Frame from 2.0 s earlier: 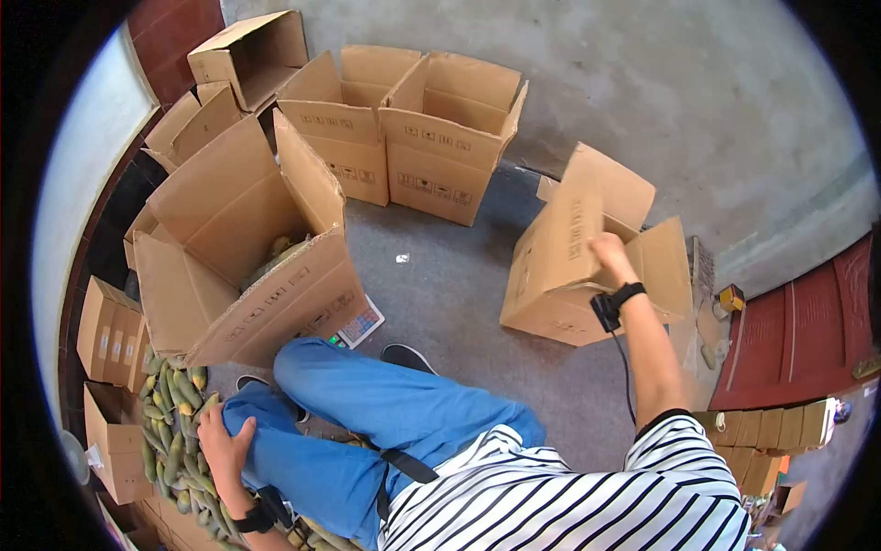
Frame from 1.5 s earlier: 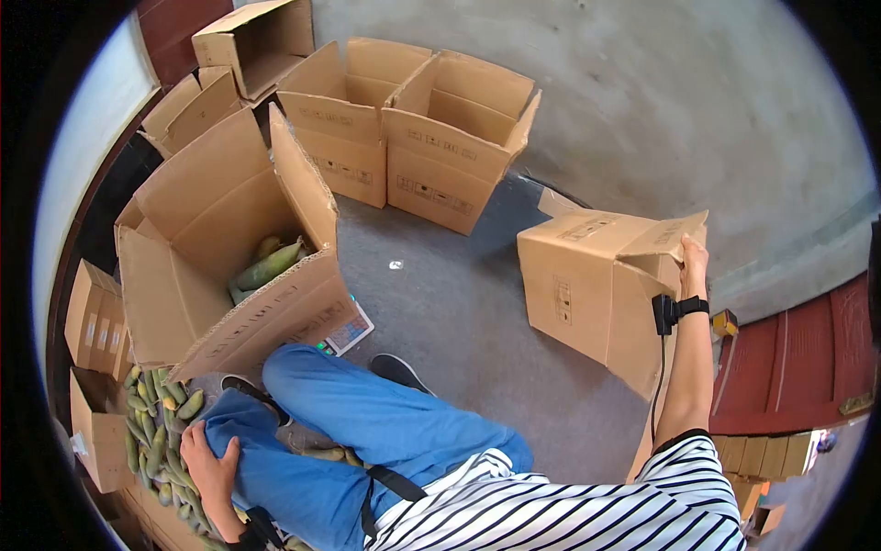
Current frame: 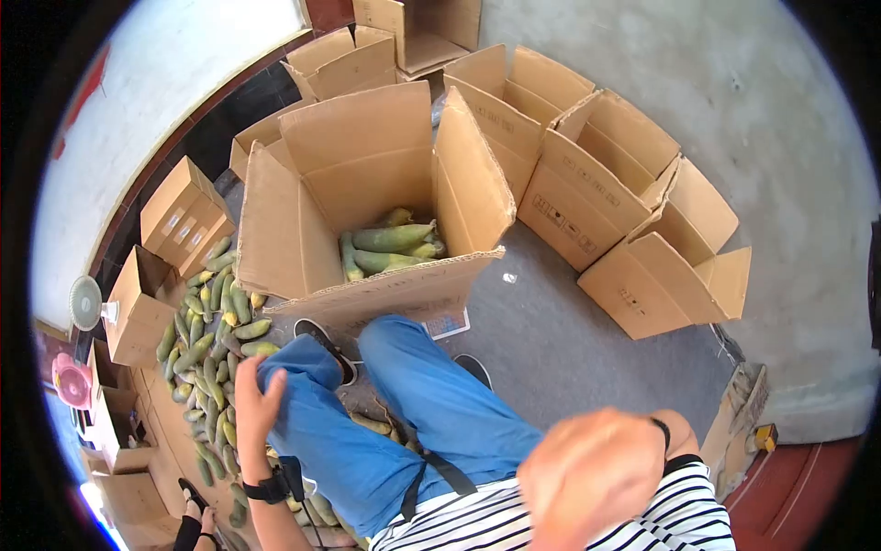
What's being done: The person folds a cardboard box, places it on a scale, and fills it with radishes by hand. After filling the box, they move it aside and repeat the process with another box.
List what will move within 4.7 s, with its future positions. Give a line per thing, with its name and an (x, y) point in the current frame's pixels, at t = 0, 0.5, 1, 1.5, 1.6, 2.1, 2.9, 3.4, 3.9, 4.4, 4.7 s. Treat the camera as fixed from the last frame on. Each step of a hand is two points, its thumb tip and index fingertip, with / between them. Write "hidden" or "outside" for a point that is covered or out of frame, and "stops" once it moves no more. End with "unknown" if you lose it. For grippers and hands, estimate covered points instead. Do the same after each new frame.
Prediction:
open cardboard box: (663, 264) (663, 264) (663, 264) (663, 264) (663, 264) (663, 264) (644, 363) (567, 366) (432, 225) (350, 242) (349, 240)
cardboard box of radishes: (374, 214) (368, 215) (394, 224) (637, 380) (657, 427) (694, 511) (694, 511) (694, 511) hidden hidden hidden
left hand: (278, 375)/(260, 354) (258, 262)/(248, 273) (285, 279)/(287, 279) (577, 416)/(569, 414) (603, 445)/(599, 441) (553, 414)/(541, 398) (558, 369)/(541, 339) (545, 360)/(543, 358) (296, 294)/(285, 298) (289, 391)/(255, 369) (297, 391)/(262, 367)
right hand: (567, 540)/(543, 526) (475, 152)/(510, 154) (516, 213)/(516, 221) (687, 447)/(681, 445) (686, 491)/(682, 490) (738, 370)/(750, 361) (598, 453)/(602, 453) (574, 455)/(589, 455) (491, 368)/(483, 357) (394, 323)/(394, 313) (387, 327)/(389, 317)

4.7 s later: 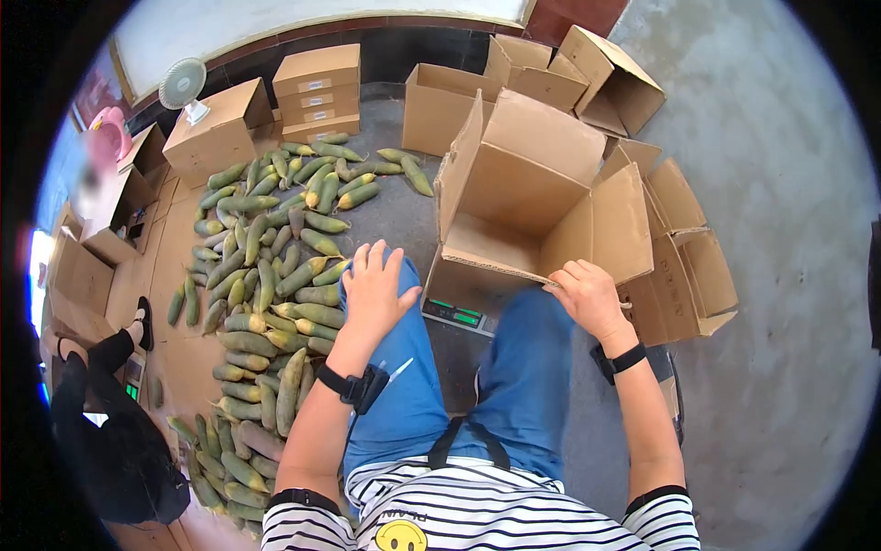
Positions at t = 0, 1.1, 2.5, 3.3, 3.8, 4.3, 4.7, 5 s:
long green radish: hidden (297, 369) (318, 263) (488, 260) stops
left hand: (411, 292)/(397, 251) (306, 367)/(295, 357) (459, 200)/(450, 160) (358, 290)/(352, 275) (346, 406)/(336, 402) (357, 389)/(345, 386) (337, 404)/(320, 396) (291, 445)/(272, 441)
right hand: (549, 289)/(557, 283) (550, 300)/(545, 276) (545, 313)/(541, 287) (560, 310)/(542, 287) (554, 309)/(539, 290) stops

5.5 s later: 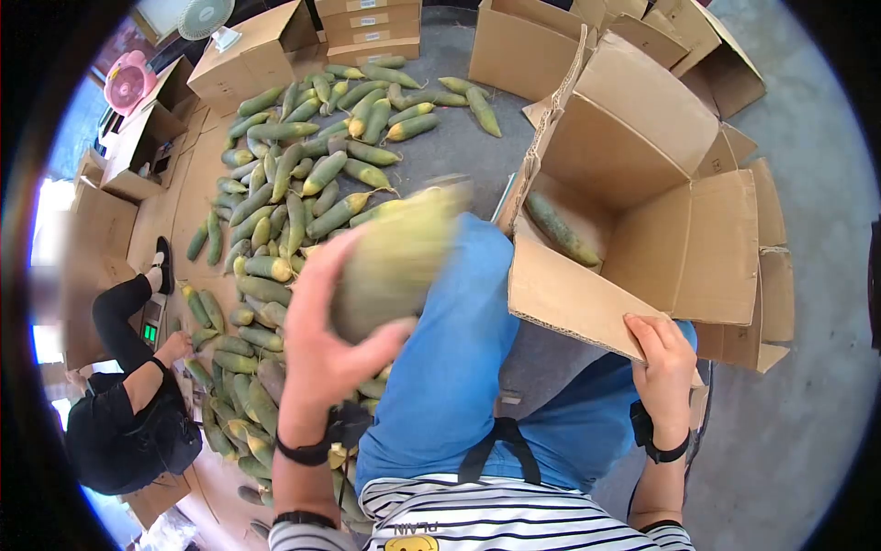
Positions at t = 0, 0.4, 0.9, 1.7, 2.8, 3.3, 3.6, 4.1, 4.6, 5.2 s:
green radish with yellow tip: (392, 262) (582, 264) stops
pale green radish: (293, 325) (293, 325) (291, 323) (383, 260) (555, 249) stops
large green radish: (255, 395) (255, 395) (255, 395) (255, 395) (264, 402) (296, 314) (565, 220) (603, 206) stops
green radish with pale tip: hidden hidden hidden hidden hidden hidden hidden (306, 392) (305, 393) (350, 303)
left hand: (400, 325)/(367, 243) (472, 265)/(461, 211) (314, 323)/(299, 338) (379, 323)/(356, 252) (287, 414)/(263, 423) (315, 372)/(291, 341) (556, 276)/(553, 148) (328, 415)/(313, 402) (319, 418)/(298, 404) (360, 360)/(331, 311)
right hand: (644, 348)/(633, 318) (645, 349)/(633, 320) (644, 343)/(633, 315) (634, 349)/(627, 322) (636, 352)/(625, 322) (627, 353)/(629, 329) (626, 355)/(627, 331) (639, 351)/(629, 323) (637, 352)/(627, 325) (628, 350)/(629, 329)

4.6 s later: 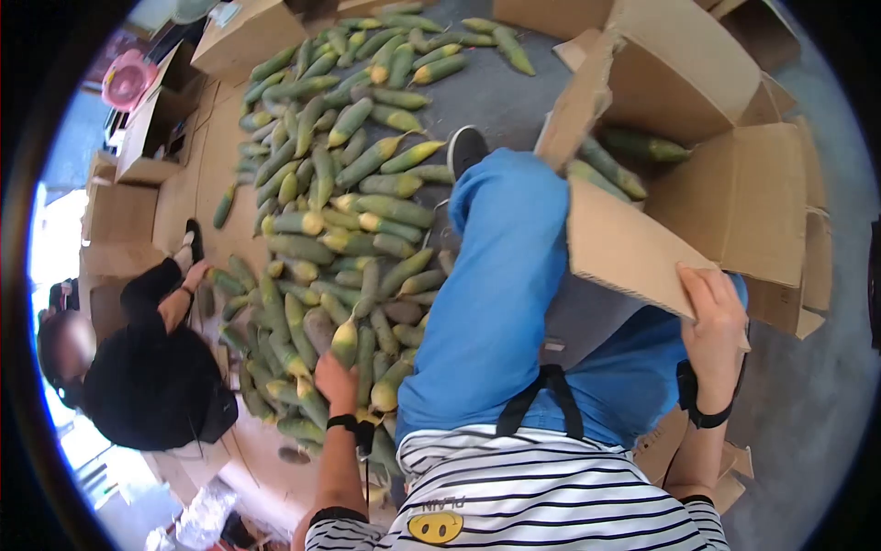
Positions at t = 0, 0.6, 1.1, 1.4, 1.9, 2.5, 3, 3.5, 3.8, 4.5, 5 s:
green radish with pale tip: (343, 347) (382, 247) (608, 166) stops
purplish radish: (319, 332) (319, 332) (319, 332) (319, 332) (325, 329) (332, 327) (371, 263) (462, 45) (643, 139) (626, 205) (626, 205)
thick green radish: hidden hidden hidden hidden (458, 333) (458, 333) (458, 333) (458, 333) (458, 333) (394, 324) (389, 302)
left hand: (358, 372)/(336, 360) (401, 307)/(366, 256) (393, 238)/(372, 206) (346, 347)/(325, 337) (333, 325)/(311, 306) (351, 341)/(331, 316) (344, 325)/(291, 238) unknown

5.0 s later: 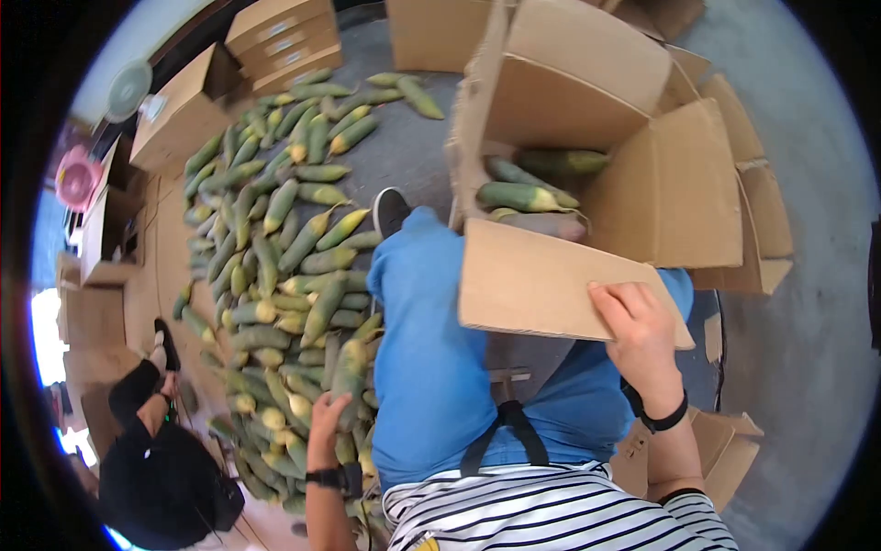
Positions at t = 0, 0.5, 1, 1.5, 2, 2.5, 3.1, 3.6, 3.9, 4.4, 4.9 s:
thick green radish: (348, 375) (542, 207) (550, 173) stops
green radish: (325, 309) (325, 309) (325, 309) (325, 309) (325, 309) (325, 307) (340, 308) (462, 210) (561, 194) (509, 166) (509, 166)
left hand: (347, 395)/(343, 391) (500, 274)/(487, 147) (432, 340)/(405, 279) unknown
right hand: (611, 313)/(600, 287) (604, 314)/(600, 290) (607, 318)/(600, 292) (605, 314)/(595, 291) (616, 318)/(597, 289) (611, 313)/(591, 282) (611, 311)/(597, 281) (612, 317)/(605, 292) (617, 322)/(611, 297) (668, 340)/(685, 308) (654, 336)/(698, 305)

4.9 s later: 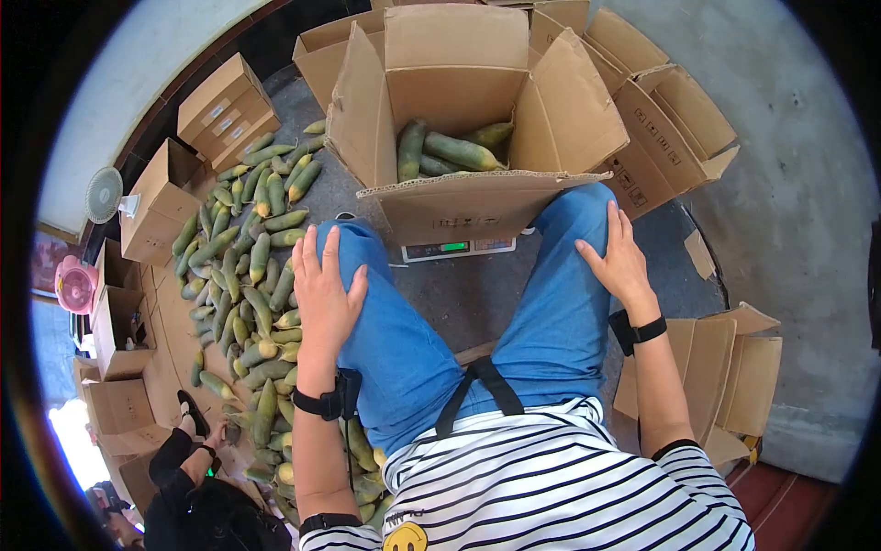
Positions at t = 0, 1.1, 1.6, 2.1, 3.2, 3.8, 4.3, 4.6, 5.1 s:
slender green radish: hidden (324, 373) (326, 390) (279, 321) (459, 170) stops
plump green radish: hidden (381, 443) (381, 443) hidden (396, 443) (412, 172) (438, 191) stops

